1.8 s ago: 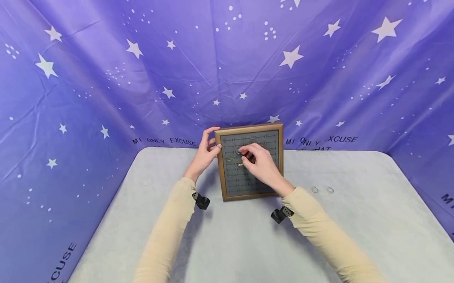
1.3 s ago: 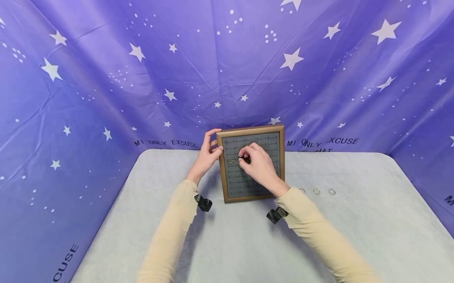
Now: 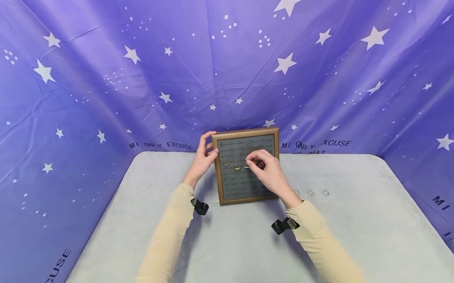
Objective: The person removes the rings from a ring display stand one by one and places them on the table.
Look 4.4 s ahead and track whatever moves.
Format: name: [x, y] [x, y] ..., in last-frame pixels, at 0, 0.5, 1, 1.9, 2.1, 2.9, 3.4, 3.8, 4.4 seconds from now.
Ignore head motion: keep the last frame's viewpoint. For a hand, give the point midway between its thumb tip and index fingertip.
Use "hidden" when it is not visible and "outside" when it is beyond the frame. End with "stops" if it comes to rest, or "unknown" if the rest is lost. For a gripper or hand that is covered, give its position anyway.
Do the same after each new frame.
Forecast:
thin silver ring: [246, 160] [255, 161] [269, 165] [285, 174] [288, 176] [296, 189] [297, 197] [298, 199] [298, 201]
right hand: [251, 162] [260, 163] [274, 166] [291, 176] [293, 179] [302, 192] [303, 199] [305, 201] [305, 203]

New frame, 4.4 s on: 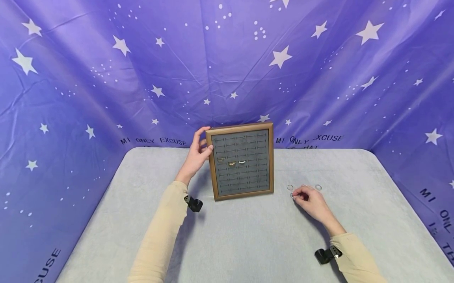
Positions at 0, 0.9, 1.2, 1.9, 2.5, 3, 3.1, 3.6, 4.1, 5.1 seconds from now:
right hand: [298, 198] [298, 201] [296, 200] [278, 195] [268, 190] [262, 178] [261, 175] [255, 169] [241, 164] [223, 163]

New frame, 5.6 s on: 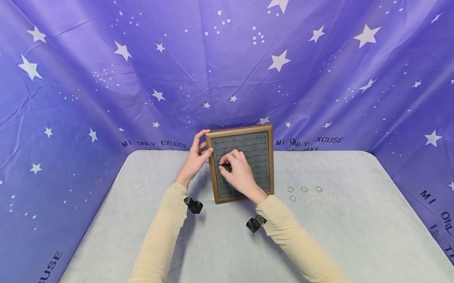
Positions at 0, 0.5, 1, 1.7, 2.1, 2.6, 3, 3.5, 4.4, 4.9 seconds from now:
thin gold ring: [220, 165] [221, 165] [227, 168] [238, 174] [248, 181] [259, 184] [264, 189] [271, 193] [291, 197] [305, 195]
right hand: [223, 166] [224, 167] [230, 169] [242, 174] [252, 181] [263, 185] [269, 191] [277, 194] [297, 198] [310, 197]

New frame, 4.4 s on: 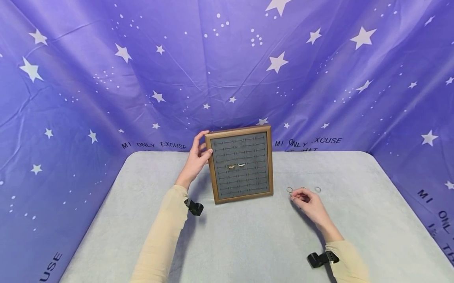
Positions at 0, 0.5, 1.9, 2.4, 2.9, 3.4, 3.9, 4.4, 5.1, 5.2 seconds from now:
thin gold ring: [290, 197] [304, 195] [306, 198] stops
right hand: [296, 198] [309, 197] [311, 200] [307, 193] [286, 195] [273, 187] [261, 179] [244, 169] [235, 170] [235, 170]

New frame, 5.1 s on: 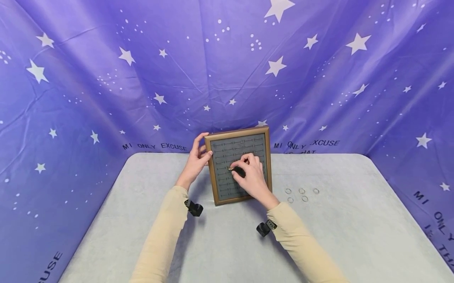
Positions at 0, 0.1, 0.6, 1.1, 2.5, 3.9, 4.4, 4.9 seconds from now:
thick gold ring: [231, 169] [230, 170] [237, 171] [249, 173] [276, 187] [305, 194] [313, 197] [319, 199]
right hand: [235, 171] [234, 171] [240, 173] [253, 175] [281, 190] [311, 195] [319, 199] [324, 202]

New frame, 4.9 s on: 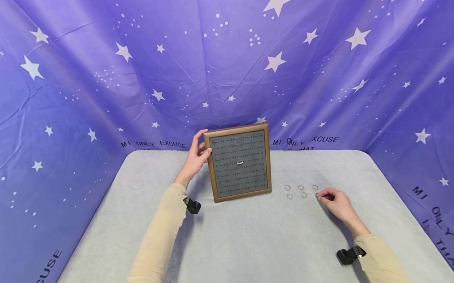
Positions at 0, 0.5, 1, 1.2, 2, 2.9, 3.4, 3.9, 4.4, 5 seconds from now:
right hand: [323, 198] [324, 198] [326, 195] [326, 191] [297, 193] [269, 182] [251, 171] [244, 168] [244, 168] [245, 173]

